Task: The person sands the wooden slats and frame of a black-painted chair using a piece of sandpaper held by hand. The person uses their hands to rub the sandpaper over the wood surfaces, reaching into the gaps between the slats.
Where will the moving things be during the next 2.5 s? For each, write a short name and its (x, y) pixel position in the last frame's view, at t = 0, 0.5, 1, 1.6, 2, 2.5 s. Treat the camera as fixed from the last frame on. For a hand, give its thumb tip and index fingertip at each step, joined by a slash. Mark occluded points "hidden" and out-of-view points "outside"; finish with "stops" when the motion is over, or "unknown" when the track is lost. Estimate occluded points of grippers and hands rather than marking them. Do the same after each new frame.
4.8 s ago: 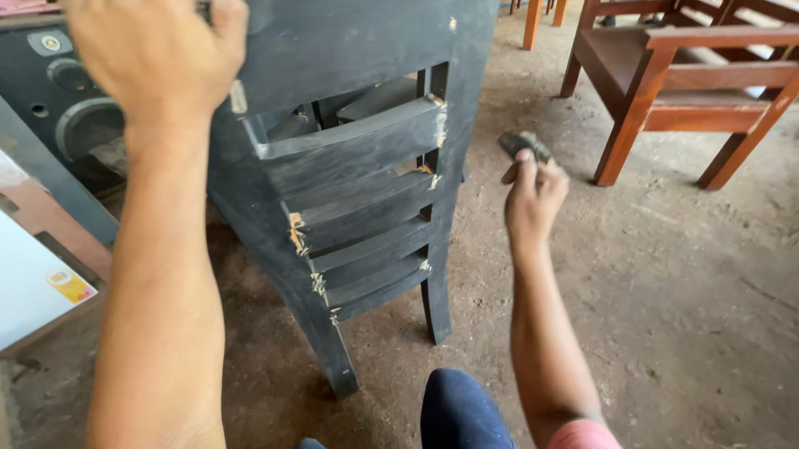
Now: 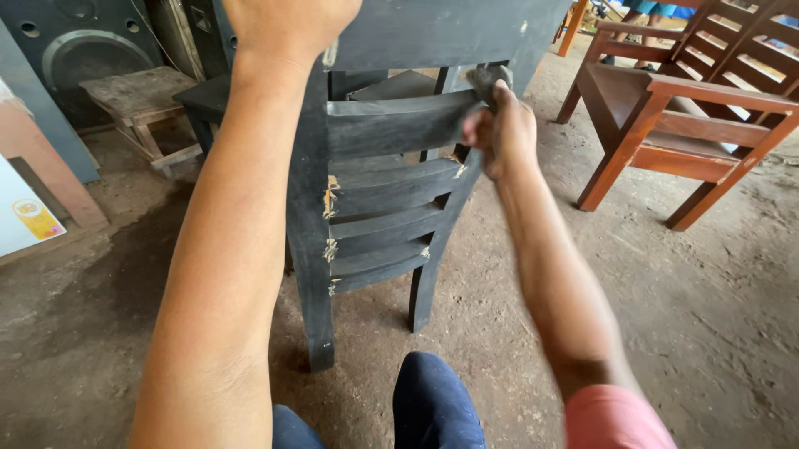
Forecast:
yellow and dark gray sandpaper piece: (491, 84) (347, 92) (365, 147) outside outside outside
right hand: (505, 85)/(477, 89) (350, 76)/(327, 111) (370, 170)/(373, 171) outside outside outside

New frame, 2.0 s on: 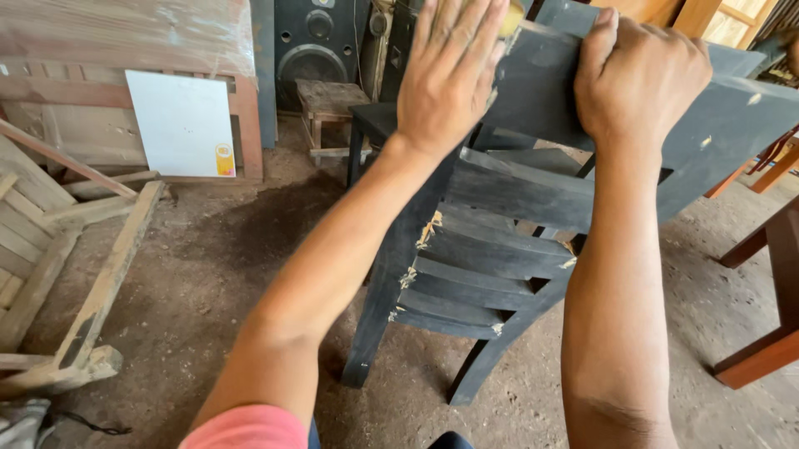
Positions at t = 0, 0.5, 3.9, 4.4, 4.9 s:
yellow and dark gray sandpaper piece: (489, 16) (472, 37) hidden (474, 56) (454, 115)
left hand: (477, 77)/(482, 42) (482, 105)/(491, 69) (350, 314)/(350, 275) (471, 92)/(498, 53) (478, 141)/(491, 103)
right hand: (618, 25)/(611, 55) (608, 33)/(601, 68) unknown

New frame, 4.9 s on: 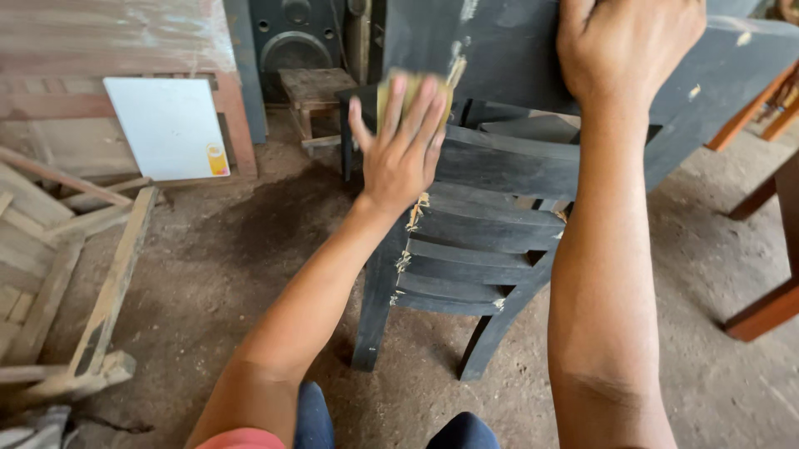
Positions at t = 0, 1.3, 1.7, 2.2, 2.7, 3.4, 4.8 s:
yellow and dark gray sandpaper piece: (413, 104) hidden (429, 80) (442, 70) (462, 50) hidden hidden
left hand: (442, 127)/(446, 88) outside (453, 99)/(461, 57) (470, 86)/(473, 44) (482, 82)/(482, 41) unknown
right hand: outside/(607, 1) outside/(596, 18) outside/(594, 20) outside/(588, 17) outside/(584, 14) outside/(596, 11) (444, 172)/(446, 166)

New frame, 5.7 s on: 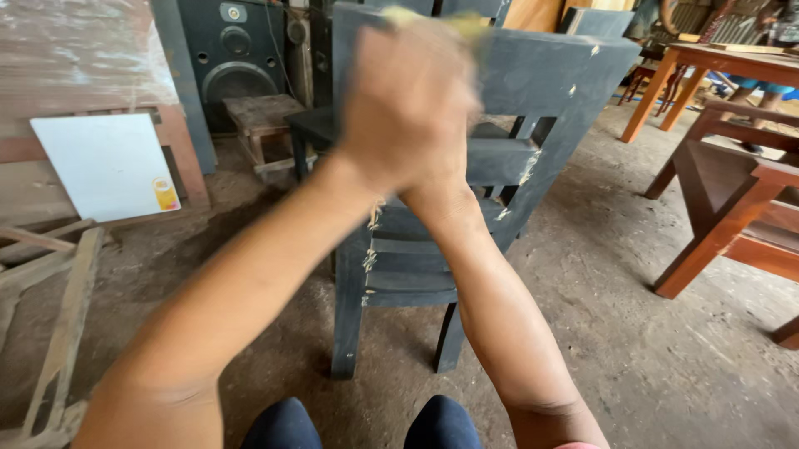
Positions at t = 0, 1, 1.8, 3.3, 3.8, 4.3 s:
yellow and dark gray sandpaper piece: (431, 31) (363, 87) (307, 42) (388, 55) (413, 107) (663, 153)
left hand: (447, 64)/(447, 67) (363, 98)/(367, 76) (339, 81)/(333, 43) (404, 80)/(408, 44) (406, 107)/(399, 104) (448, 12)/(393, 27)
right hand: (411, 121)/(413, 66) (400, 195)/(394, 186) (457, 11)/(466, 16) outside/(480, 20) (459, 109)/(472, 49) (668, 156)/(675, 138)

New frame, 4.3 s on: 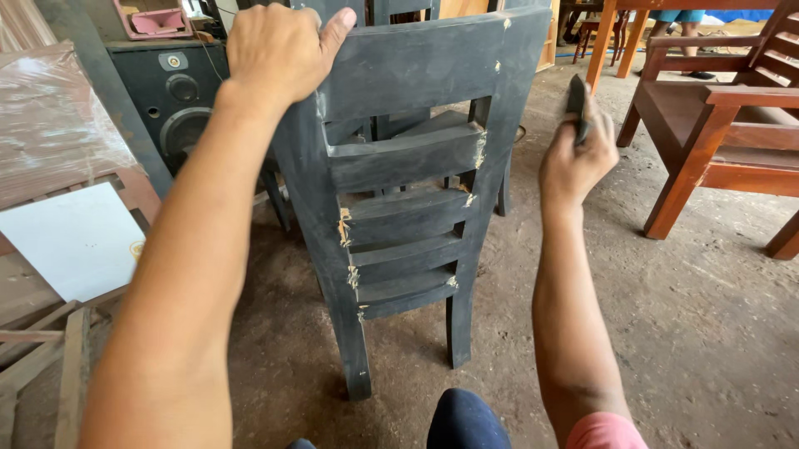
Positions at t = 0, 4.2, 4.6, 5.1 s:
yellow and dark gray sandpaper piece: (577, 106) (506, 51) stops
left hand: (345, 24)/(301, 50) (312, 35)/(298, 37) (309, 29)/(301, 29) (316, 28)/(297, 32)
right hand: (582, 107)/(583, 90) (489, 64)/(506, 37) (474, 91)/(490, 63) (481, 73)/(493, 44)

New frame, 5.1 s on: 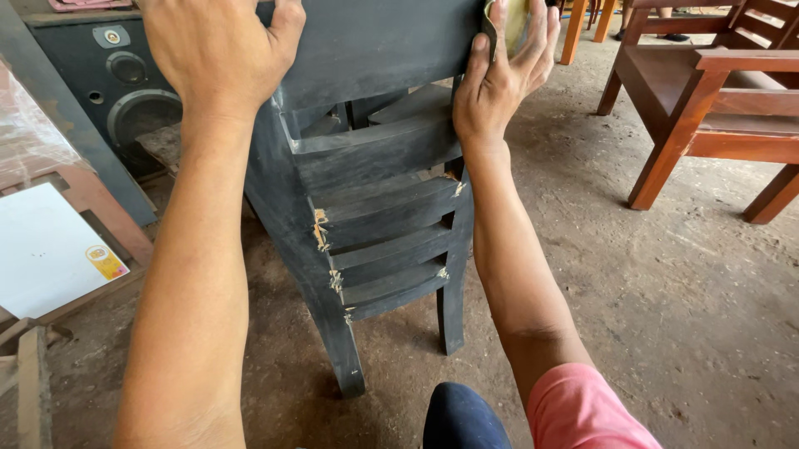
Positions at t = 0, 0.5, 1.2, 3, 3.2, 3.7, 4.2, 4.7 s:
yellow and dark gray sandpaper piece: (509, 25) (500, 24) (490, 4) (370, 8) (378, 9) outside outside outside
right hand: (482, 49)/(495, 13) (479, 38)/outside (476, 18)/outside (375, 36)/outside (402, 36)/outside (374, 25)/outside (434, 3)/outside outside

